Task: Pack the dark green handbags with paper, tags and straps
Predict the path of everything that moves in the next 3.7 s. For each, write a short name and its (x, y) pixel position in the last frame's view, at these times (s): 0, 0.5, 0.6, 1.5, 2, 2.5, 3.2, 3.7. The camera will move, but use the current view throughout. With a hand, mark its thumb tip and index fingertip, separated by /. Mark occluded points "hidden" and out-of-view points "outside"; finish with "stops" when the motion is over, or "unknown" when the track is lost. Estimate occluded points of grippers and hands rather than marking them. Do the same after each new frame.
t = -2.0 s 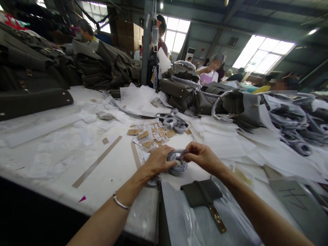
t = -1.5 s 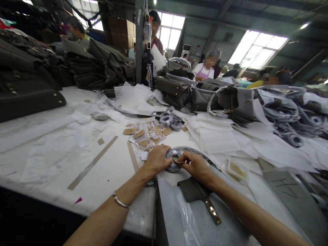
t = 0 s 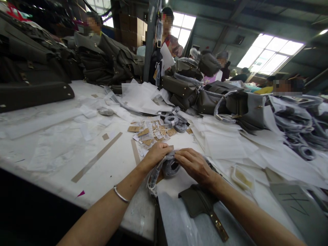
coiled strap in gray wrapping: (170, 167) (170, 171) (170, 171) (171, 174) (173, 175) (174, 174) (179, 170) (181, 171)
left hand: (173, 150)/(168, 155) (176, 156)/(173, 155) (177, 156)/(173, 156) (179, 163)/(174, 158) (179, 165)/(175, 160) (178, 163)/(175, 161) (185, 161)/(177, 157) (188, 163)/(177, 157)
right hand: (180, 161)/(172, 157) (176, 160)/(177, 162) (174, 160)/(178, 161) (175, 163)/(176, 159) (175, 163)/(177, 163) (177, 161)/(177, 163) outside outside

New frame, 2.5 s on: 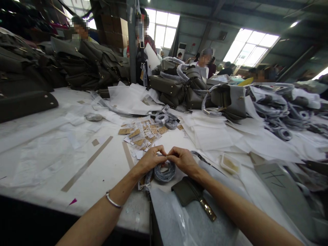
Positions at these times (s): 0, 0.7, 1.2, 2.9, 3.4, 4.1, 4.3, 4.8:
coiled strap in gray wrapping: (165, 170) (168, 165) (169, 165) (169, 164) (174, 165) (179, 164) (181, 163) (176, 161)
left hand: (168, 159)/(166, 157) (173, 156)/(167, 154) (175, 157)/(166, 153) (173, 158)/(169, 157) (173, 164)/(175, 167) (176, 169)/(178, 171) (176, 170)/(180, 172) (171, 161)/(174, 165)
right hand: (168, 157)/(167, 159) outside (320, 204)/(327, 212) unknown

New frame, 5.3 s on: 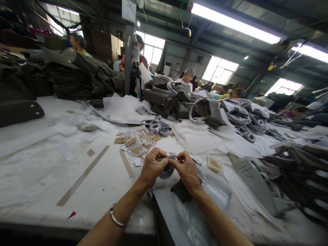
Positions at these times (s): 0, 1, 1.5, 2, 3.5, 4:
dark green handbag wrapped in white paper: (190, 207) (190, 207) (190, 207) (190, 207) (192, 200) (194, 206)
coiled strap in gray wrapping: (166, 166) (167, 161) (166, 160) (168, 160) (167, 159) (189, 160)
left hand: (166, 159)/(166, 157) (157, 147)/(155, 146) (158, 151)/(161, 150) (159, 151)/(160, 151) (171, 154)/(167, 150) (188, 152)/(186, 146)
right hand: (170, 158)/(177, 159) (172, 157)/(167, 146) (166, 156)/(165, 154) (217, 188)/(220, 195) (234, 222)/(216, 219) (226, 219)/(207, 210)

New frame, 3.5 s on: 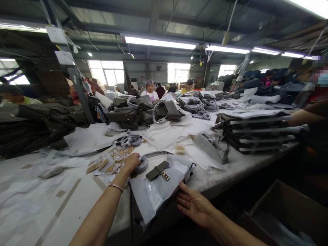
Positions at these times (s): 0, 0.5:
dark green handbag wrapped in white paper: (160, 184) (150, 185)
coiled strap in gray wrapping: (140, 164) (146, 155)
left hand: (142, 159)/(139, 157) (143, 150)/(142, 146)
right hand: (180, 181)/(178, 188) (171, 182)/(166, 185)

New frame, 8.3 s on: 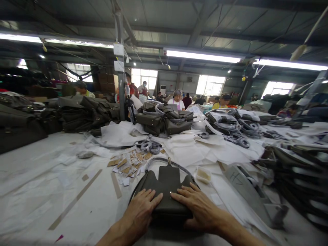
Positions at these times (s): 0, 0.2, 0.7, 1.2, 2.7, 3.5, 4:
dark green handbag with gold clasp: (167, 195) (166, 203) (169, 205) (175, 205) (167, 214) (169, 214) (173, 205)
left hand: (152, 217)/(162, 196) (155, 231)/(162, 201) (165, 223)/(169, 206) (154, 233)/(153, 204) (173, 229)/(177, 198) (171, 213)/(177, 201) (173, 211)/(178, 199)
right hand: (187, 231)/(171, 196) (193, 233)/(172, 204) (180, 230)/(170, 208) (166, 226)/(160, 204) (178, 202)/(173, 187) (184, 157)/(184, 154) (204, 144)/(202, 143)

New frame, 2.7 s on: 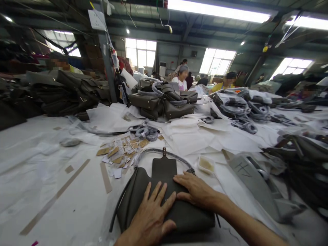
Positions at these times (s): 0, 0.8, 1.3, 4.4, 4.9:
dark green handbag with gold clasp: (164, 197) (166, 197) (171, 189) (166, 171) (166, 171)
left hand: (170, 226)/(176, 194) (168, 208)/(176, 197) (171, 207)/(177, 195) (105, 122)/(96, 120) (100, 98)/(99, 99)
right hand: (177, 199)/(172, 181) (184, 144)/(184, 140) (209, 131)/(206, 129) unknown

